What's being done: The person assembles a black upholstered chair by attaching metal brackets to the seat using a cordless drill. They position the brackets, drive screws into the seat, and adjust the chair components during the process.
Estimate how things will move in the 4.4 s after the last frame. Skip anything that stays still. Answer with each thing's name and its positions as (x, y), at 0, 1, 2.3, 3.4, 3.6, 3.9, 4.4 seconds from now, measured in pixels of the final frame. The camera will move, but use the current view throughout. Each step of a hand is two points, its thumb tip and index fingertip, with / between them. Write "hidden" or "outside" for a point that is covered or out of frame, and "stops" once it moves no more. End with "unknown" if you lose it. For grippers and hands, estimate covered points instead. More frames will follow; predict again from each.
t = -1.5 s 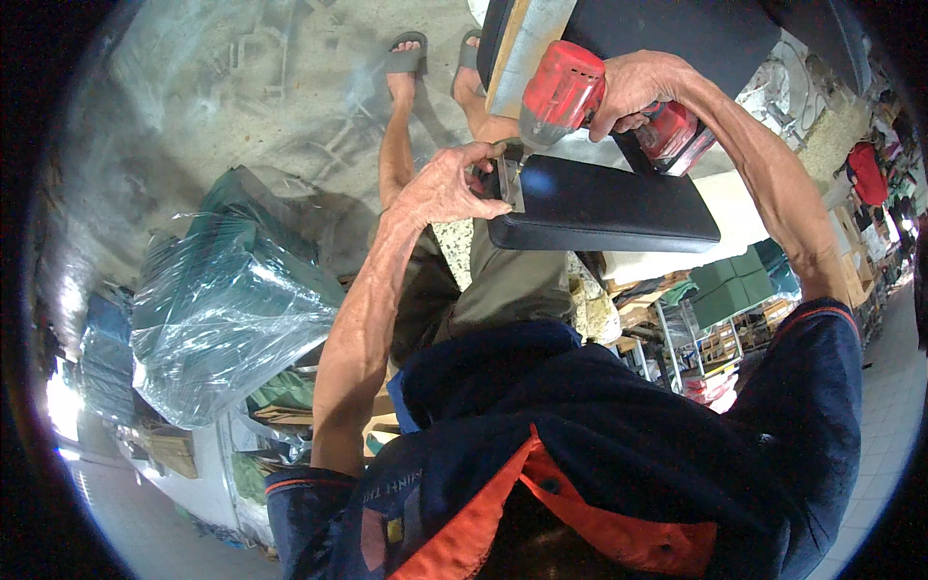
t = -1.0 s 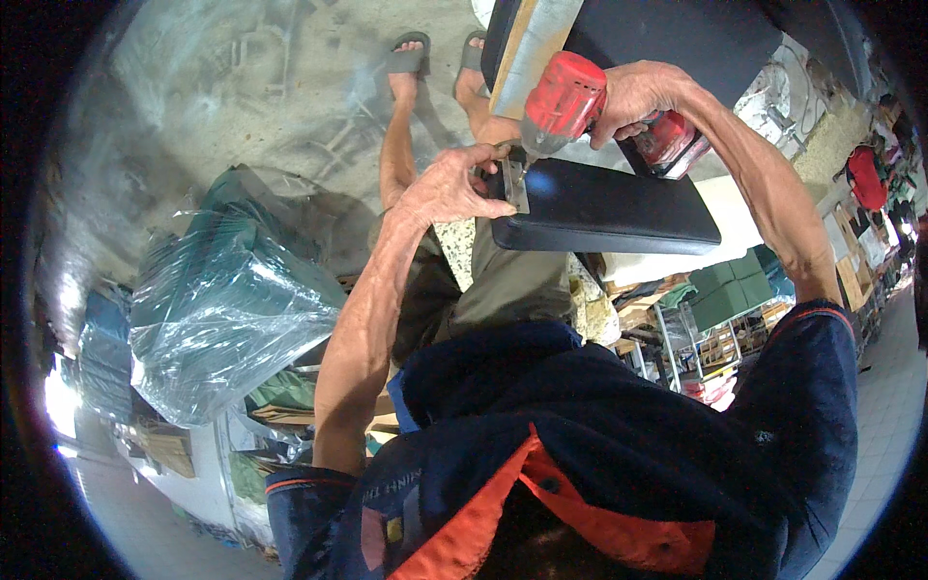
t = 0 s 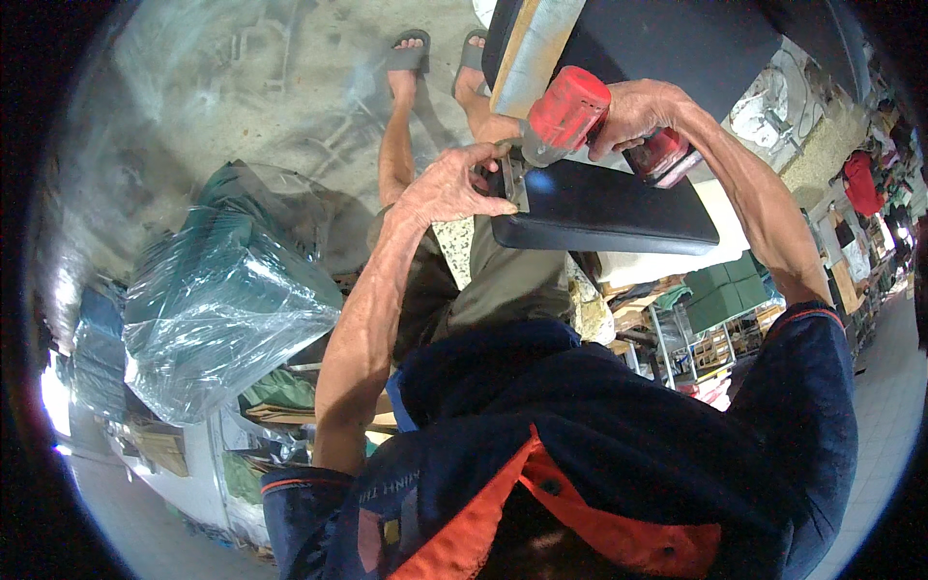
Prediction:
red cordless drill: (605, 123) (598, 118) (652, 114) (648, 89) stops
left hand: (506, 210)/(503, 158) (486, 212)/(492, 164) (500, 186)/(490, 163) (496, 202)/(486, 160) (498, 201)/(492, 168) (492, 203)/(487, 175) (495, 208)/(497, 170)
right hand: (599, 157)/(605, 144) (600, 149)/(606, 136) (651, 142)/(649, 100) (510, 186)/(497, 164) (511, 184)/(498, 166) (509, 189)/(497, 171) (514, 184)/(501, 161)

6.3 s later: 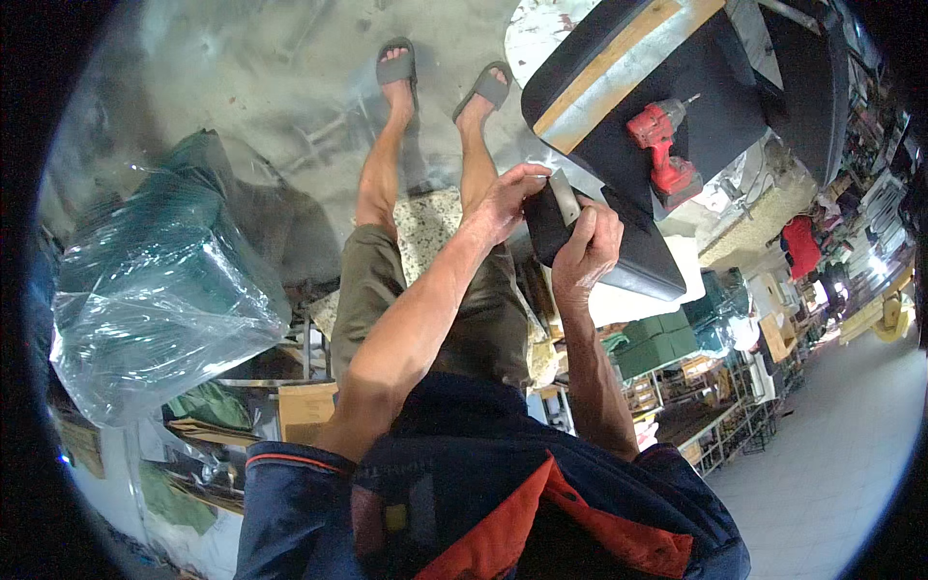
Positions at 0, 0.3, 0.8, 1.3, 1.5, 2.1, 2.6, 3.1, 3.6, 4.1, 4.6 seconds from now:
red cordless drill: (661, 146) (661, 146) (661, 146) (652, 139) (672, 149) (688, 175) (661, 174) (650, 164) (647, 170) (663, 165) (663, 162)
left hand: (542, 176)/(549, 172) (534, 170)/(534, 166) outside (552, 140)/(540, 128) (557, 121)/(538, 106) (604, 144)/(600, 134) (570, 192)/(566, 185) (557, 183)/(553, 177) (557, 219)/(557, 157) (552, 227)/(563, 183) (556, 209)/(559, 186)
right hand: (591, 213)/(582, 206) (574, 202)/(578, 200) (587, 201)/(597, 192) (637, 140)/(663, 117) (654, 157)/(679, 130) (673, 189)/(667, 161) (649, 193)/(657, 187) (639, 185)/(634, 175) (633, 190)/(645, 187) (651, 186)/(664, 183) (654, 181)/(656, 175)

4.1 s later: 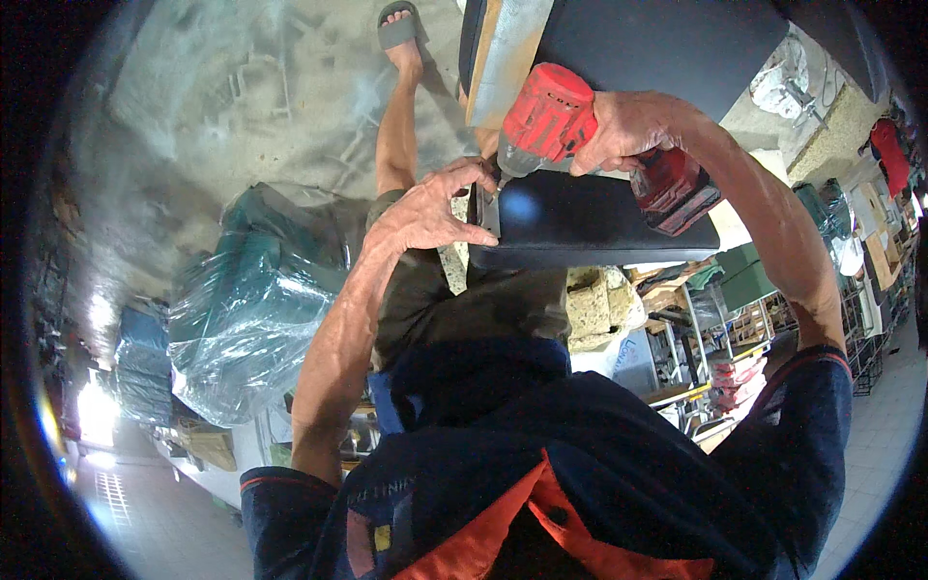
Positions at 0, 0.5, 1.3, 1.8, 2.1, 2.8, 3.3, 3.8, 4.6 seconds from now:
red cordless drill: (594, 141) (599, 132) (616, 105) (614, 32) (620, 25) (625, 32) stops
flat metal bracket: (489, 209) (489, 212) (489, 216) (488, 208) (486, 210) (486, 209) (474, 138) (487, 88) (496, 82)
left hand: (488, 241)/(493, 192) (491, 222)/(493, 194) (493, 187)/(489, 182) (488, 188)/(487, 184) (496, 192)/(489, 188) (492, 179)/(484, 176) (483, 109)/(473, 113) (486, 51)/(481, 51) (488, 50)/(481, 45)
right hand: (580, 175)/(600, 163) (586, 165)/(594, 152) (600, 135)/(612, 128) (587, 37)/(584, 41) (609, 16)/(628, 10) (493, 172)/(495, 175) (486, 99)/(486, 106) (492, 43)/(493, 43) (507, 44)/(503, 41)

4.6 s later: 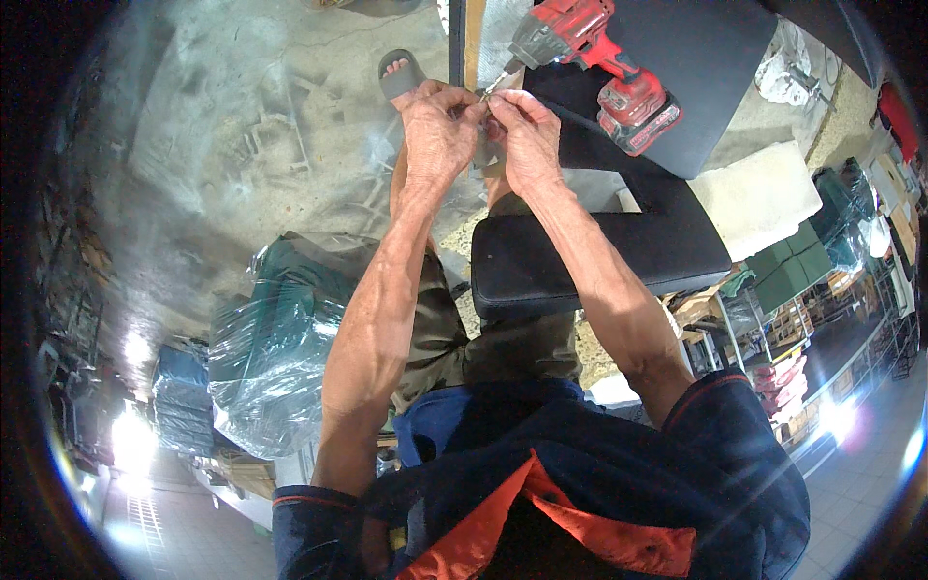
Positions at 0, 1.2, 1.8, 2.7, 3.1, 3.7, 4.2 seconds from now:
flat metal bracket: (487, 139) (489, 251) (498, 254) stops
left hand: (476, 107)/(469, 101) (484, 296)/(481, 208) (477, 291)/(475, 209) (477, 290)/(485, 223) (483, 292)/(486, 223) (485, 290)/(480, 218) (487, 292)/(479, 216)
right hand: (493, 98)/(489, 95) (498, 241)/(495, 221) (504, 247)/(506, 229) stops

